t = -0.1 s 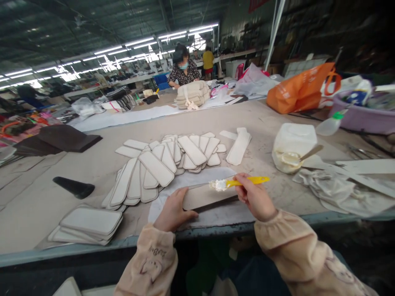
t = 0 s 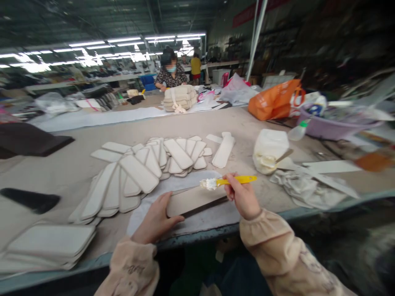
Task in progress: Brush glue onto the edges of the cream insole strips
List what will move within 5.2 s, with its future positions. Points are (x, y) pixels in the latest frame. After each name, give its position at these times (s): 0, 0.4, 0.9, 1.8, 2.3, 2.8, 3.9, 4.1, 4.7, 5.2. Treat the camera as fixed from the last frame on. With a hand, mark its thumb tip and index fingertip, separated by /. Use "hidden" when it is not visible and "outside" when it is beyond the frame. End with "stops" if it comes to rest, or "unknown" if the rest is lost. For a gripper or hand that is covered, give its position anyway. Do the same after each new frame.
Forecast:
yellow glue brush: (228, 181) (293, 167) (278, 161) (290, 163) (285, 161) hidden (243, 173) (230, 179) (211, 188) (242, 173)
left hand: (181, 216)/(174, 194) (178, 212)/(171, 194) (179, 212)/(173, 193) (178, 214)/(172, 191) (177, 214)/(173, 191) (182, 220)/(173, 184) stops
right hand: (229, 173)/(225, 179) (289, 160)/(283, 164) (269, 158)/(268, 160) (288, 156)/(281, 167) (285, 155)/(281, 159) unknown

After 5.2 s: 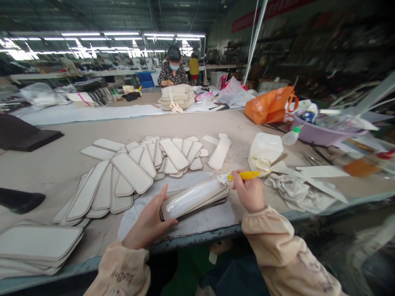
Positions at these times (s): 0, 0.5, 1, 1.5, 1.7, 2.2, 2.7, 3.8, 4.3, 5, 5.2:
yellow glue brush: (239, 176) (198, 198) (216, 185) (240, 175) (241, 174) (280, 164) (292, 164) (235, 175) (228, 178) stops
thin cream insole strip: (220, 154) (220, 154) (220, 154) (220, 154) (220, 154) (220, 154) (223, 150) (197, 194) (195, 197) stops
left hand: (174, 218)/(168, 184) (176, 222)/(166, 183) (176, 221)/(166, 183) (173, 218)/(165, 184) (172, 218)/(164, 185) (199, 177)/(199, 171) (223, 164)/(219, 162) (167, 201)/(164, 209) (166, 203)/(163, 213) (166, 203)/(162, 212) (166, 203)/(161, 210)
right hand: (234, 172)/(230, 179) (193, 194)/(191, 207) (212, 181)/(212, 199) (236, 172)/(232, 182) (238, 170)/(234, 183) (297, 157)/(281, 162) (317, 159)/(293, 161) (225, 178)/(227, 172) (219, 183)/(222, 176) stops

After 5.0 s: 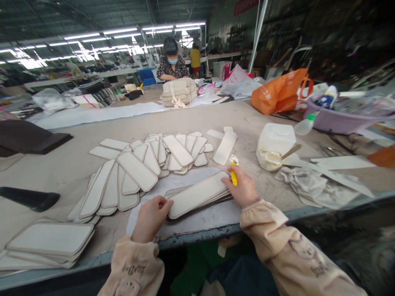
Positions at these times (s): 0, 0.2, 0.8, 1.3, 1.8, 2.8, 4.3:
yellow glue brush: (234, 173) (234, 173) (233, 173) (222, 185) (237, 172) (238, 169) (253, 160)
grey-beige rounded insole backing: (199, 195) (199, 195) (198, 196) (194, 199) (198, 196) (200, 196) (221, 206)
thin cream insole strip: (199, 194) (199, 195) (198, 195) (194, 198) (198, 195) (200, 196) (220, 206)
left hand: (171, 201)/(168, 209) (171, 201)/(167, 207) (173, 202)/(168, 199) (173, 201)/(169, 198) (174, 202)/(169, 198) (176, 206)/(174, 200) (217, 203)/(224, 208)
right hand: (225, 179)/(228, 171) (225, 179)/(228, 171) (224, 179)/(225, 172) (216, 188)/(215, 184) (228, 178)/(231, 171) (227, 178)/(232, 168) (233, 164)/(250, 157)

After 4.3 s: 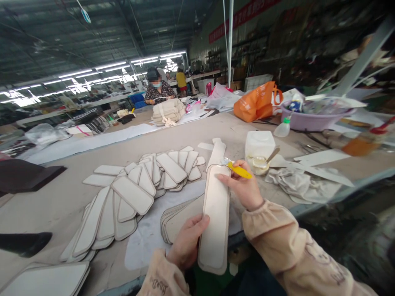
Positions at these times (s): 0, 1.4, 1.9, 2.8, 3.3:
grey-beige rounded insole backing: (215, 219) (228, 219) (228, 213) (226, 220) (226, 220)
thin cream insole strip: (215, 219) (228, 220) (229, 213) (226, 220) (226, 220)
left hand: (211, 216)/(219, 220) (231, 238)/(238, 236) (238, 254)/(240, 233) (226, 226)/(231, 228) (225, 226)/(231, 228)

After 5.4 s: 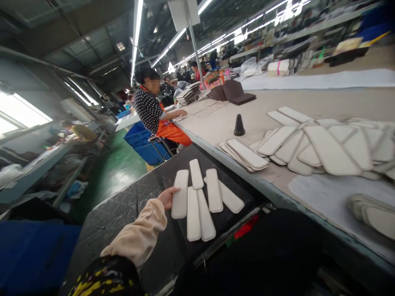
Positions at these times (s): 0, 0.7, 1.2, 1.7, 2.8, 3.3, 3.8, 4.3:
grey-beige rounded insole backing: (180, 194) (178, 211) hidden hidden hidden hidden hidden hidden
thin cream insole strip: (180, 194) (204, 166) stops

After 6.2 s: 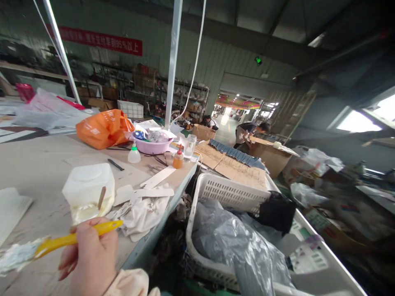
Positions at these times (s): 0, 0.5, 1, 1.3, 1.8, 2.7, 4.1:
yellow glue brush: hidden hidden (53, 242) (24, 260) outside outside outside
thin cream insole strip: (9, 215) (9, 215) (9, 215) outside outside outside outside

